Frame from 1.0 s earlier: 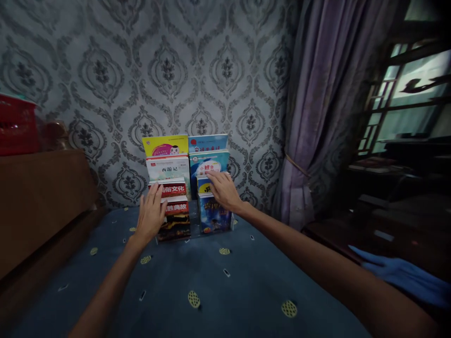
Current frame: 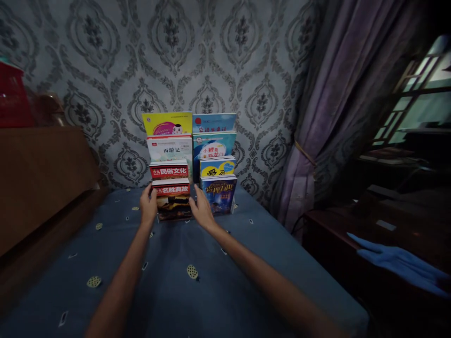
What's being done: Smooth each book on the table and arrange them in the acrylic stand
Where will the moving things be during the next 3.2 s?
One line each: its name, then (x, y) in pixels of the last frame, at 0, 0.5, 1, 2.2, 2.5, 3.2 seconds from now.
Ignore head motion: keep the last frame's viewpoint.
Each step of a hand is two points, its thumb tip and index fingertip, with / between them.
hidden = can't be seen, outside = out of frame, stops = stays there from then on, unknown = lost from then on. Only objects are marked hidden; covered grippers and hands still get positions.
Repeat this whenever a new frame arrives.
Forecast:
left hand: (154, 189)/(154, 181) (153, 189)/(156, 183) (154, 187)/(156, 183) (152, 199)/(153, 193) (159, 235)/(161, 228) outside
right hand: (191, 198)/(192, 184) (183, 193)/(188, 181) (183, 194)/(189, 180) (181, 195)/(184, 179) (157, 247)/(148, 234) (164, 277)/(157, 268)

